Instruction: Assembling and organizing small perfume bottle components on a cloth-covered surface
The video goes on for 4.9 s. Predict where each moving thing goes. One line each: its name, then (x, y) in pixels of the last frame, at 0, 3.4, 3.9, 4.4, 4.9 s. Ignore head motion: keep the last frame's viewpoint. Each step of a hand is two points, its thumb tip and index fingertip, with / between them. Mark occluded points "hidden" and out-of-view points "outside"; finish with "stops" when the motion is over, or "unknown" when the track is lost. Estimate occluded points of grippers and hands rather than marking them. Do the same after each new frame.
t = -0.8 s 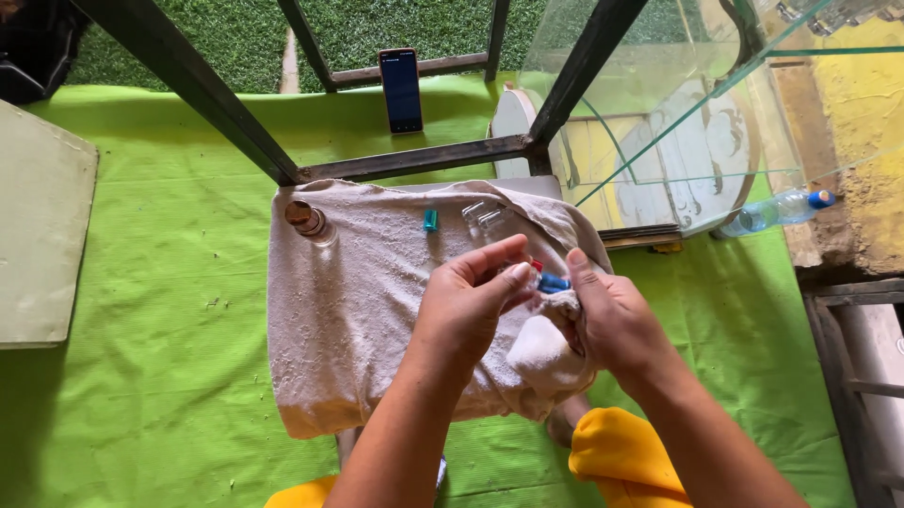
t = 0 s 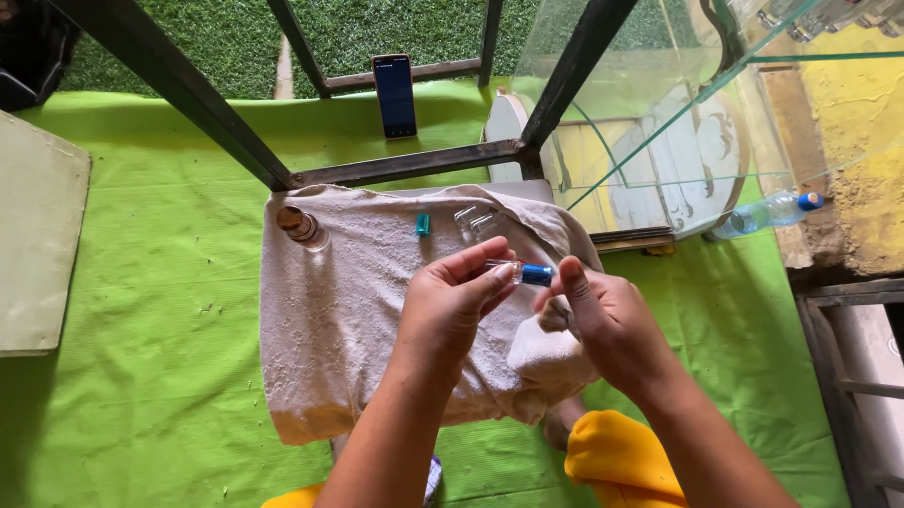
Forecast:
white wiping cloth: (548, 346) (589, 256) (560, 307) (602, 289) (582, 288)
right hand: (558, 258)/(530, 310) outside (567, 275)/(549, 266) (594, 239)/(606, 242) (569, 239)/(584, 239)

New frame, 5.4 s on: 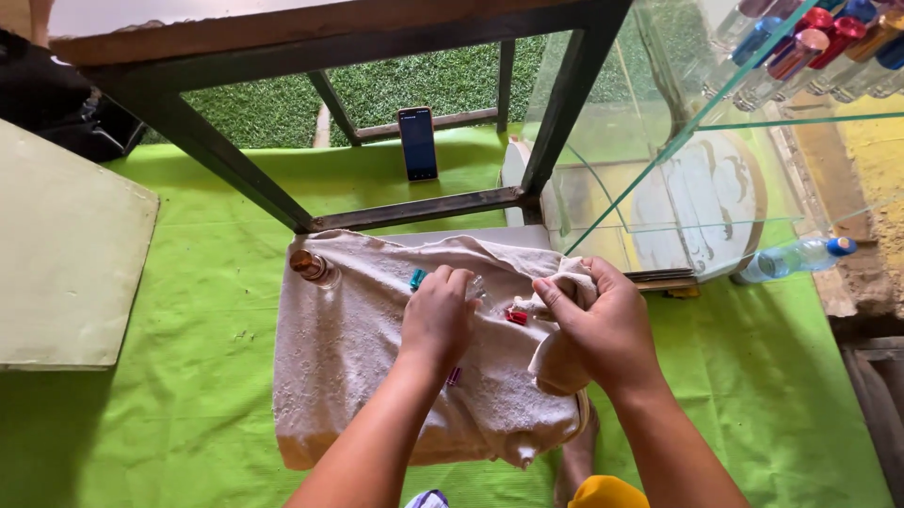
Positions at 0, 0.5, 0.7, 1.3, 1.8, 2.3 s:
white wiping cloth: (562, 327) (507, 329) (495, 348) (500, 348) (518, 364) (516, 363)
small clear glass vial: (475, 288) (468, 345) (455, 321) (462, 317) (479, 324) (480, 310)
left hand: (469, 307)/(470, 286) (463, 350)/(470, 331) (455, 319)/(457, 312) (471, 317)/(462, 305) (490, 334)/(485, 314) (478, 321)/(484, 307)
right hand: (531, 285)/(547, 282) (475, 300)/(467, 303) (477, 317)/(458, 307) (470, 299)/(455, 316) (496, 304)/(496, 333) (510, 288)/(514, 334)

